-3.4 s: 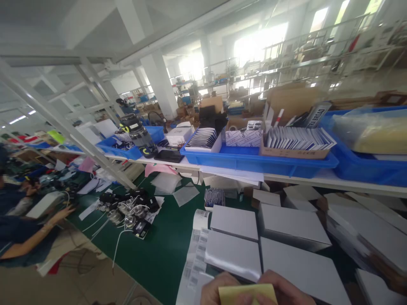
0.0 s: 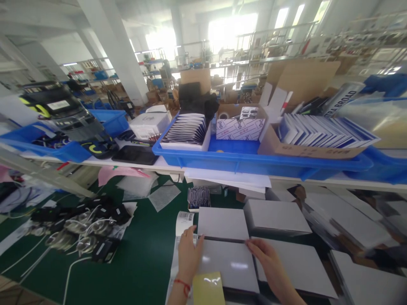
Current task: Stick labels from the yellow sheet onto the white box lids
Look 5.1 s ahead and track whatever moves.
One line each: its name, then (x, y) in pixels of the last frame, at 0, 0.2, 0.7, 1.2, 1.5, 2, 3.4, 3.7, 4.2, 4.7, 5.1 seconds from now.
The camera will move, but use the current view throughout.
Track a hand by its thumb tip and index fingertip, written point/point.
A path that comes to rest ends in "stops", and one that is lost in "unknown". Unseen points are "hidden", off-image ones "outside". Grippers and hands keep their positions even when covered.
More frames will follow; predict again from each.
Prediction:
white cardboard box: (223, 223) (223, 225) (223, 224) (222, 215) stops
left hand: (202, 236)/(196, 229) (203, 226)/(198, 220) (203, 222)/(199, 215) (205, 219)/(202, 218) (218, 237)/(214, 219) (219, 229)/(215, 220) (221, 228)/(214, 222) (219, 230)/(214, 221) (221, 230)/(214, 221) (221, 227)/(215, 221) (221, 227)/(215, 220)
right hand: (248, 242)/(248, 245) (248, 229)/(248, 232) (237, 210)/(239, 213) (237, 202)/(238, 203) (232, 215)/(232, 219) (228, 221)/(229, 222) (231, 226)/(230, 222) (230, 226)/(229, 225) (229, 225)/(228, 226) (224, 224)/(228, 224) (222, 224)/(225, 223)

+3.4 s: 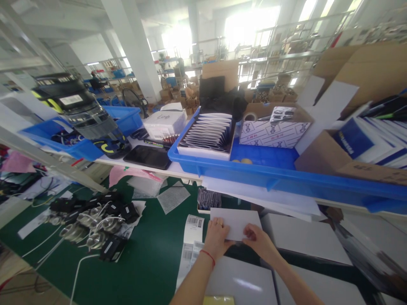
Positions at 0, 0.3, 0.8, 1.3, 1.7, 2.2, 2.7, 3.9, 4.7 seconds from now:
right hand: (248, 241)/(246, 237) (247, 242)/(245, 241) (246, 240)/(244, 241) (240, 238)/(245, 239) (237, 238)/(241, 238) (247, 241)/(245, 240) (248, 241)/(246, 243) (243, 249)/(241, 247) (237, 241)/(238, 243)

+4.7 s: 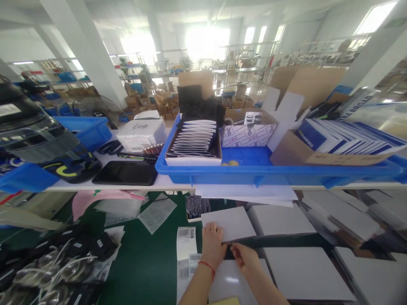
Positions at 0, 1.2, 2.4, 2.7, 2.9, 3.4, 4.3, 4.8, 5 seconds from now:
right hand: (232, 244)/(234, 245) (233, 239)/(234, 242) (236, 240)/(231, 241) (233, 240)/(231, 240) (236, 241)/(234, 242) (237, 236)/(241, 234) stops

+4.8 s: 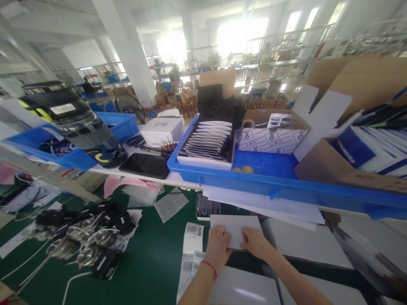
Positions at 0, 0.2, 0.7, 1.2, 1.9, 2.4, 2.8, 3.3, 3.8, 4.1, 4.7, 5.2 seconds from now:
left hand: (232, 252)/(230, 241) (239, 255)/(230, 242) (223, 247)/(222, 248) outside outside outside outside outside outside outside outside outside
right hand: (244, 246)/(246, 242) (246, 246)/(248, 242) (255, 252)/(254, 248) outside outside outside outside outside outside outside outside outside

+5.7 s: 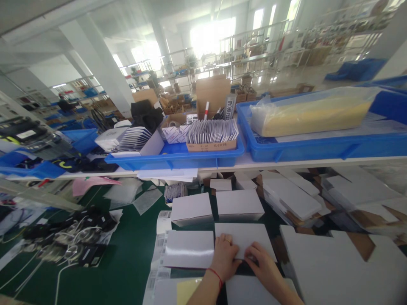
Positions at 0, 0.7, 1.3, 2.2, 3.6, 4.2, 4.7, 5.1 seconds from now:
left hand: (243, 264)/(236, 257) (243, 265)/(236, 257) (243, 265)/(235, 257) (243, 263)/(236, 257) (242, 265)/(235, 258) (243, 267)/(235, 258) (243, 267)/(235, 258) (226, 264)/(225, 259)
right hand: (248, 258)/(246, 262) (255, 265)/(249, 262) (251, 262)/(249, 263) (250, 262)/(248, 263) (251, 258)/(248, 260) (252, 258)/(252, 268) (251, 259)/(248, 268) (263, 266)/(260, 267)

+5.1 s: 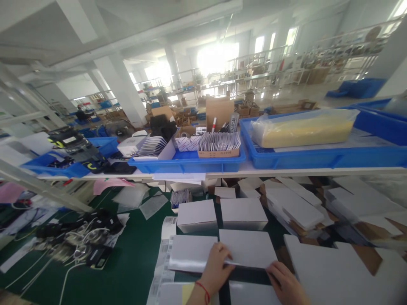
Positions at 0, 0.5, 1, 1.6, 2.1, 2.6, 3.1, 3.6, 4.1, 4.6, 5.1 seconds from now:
yellow label sheet: (187, 293) outside outside (192, 261) (202, 230) stops
left hand: (231, 267)/(230, 262) (178, 299)/(175, 289) (184, 296)/outside (167, 258)/(168, 264) (185, 274)/(181, 266) (189, 275)/(187, 263) (189, 274)/(187, 265) (189, 275)/(187, 265) (190, 275)/(187, 265) (190, 277)/(187, 265) (186, 275)/(185, 269)
right hand: (268, 272)/(264, 273) (213, 294)/(209, 282) (204, 294)/(199, 293) (209, 266)/(212, 268) (202, 266)/(205, 272) (198, 265)/(200, 267) (195, 269)/(194, 271) (195, 269)/(194, 271) (196, 267)/(197, 270) (199, 274)/(195, 272) (199, 271)/(195, 274)

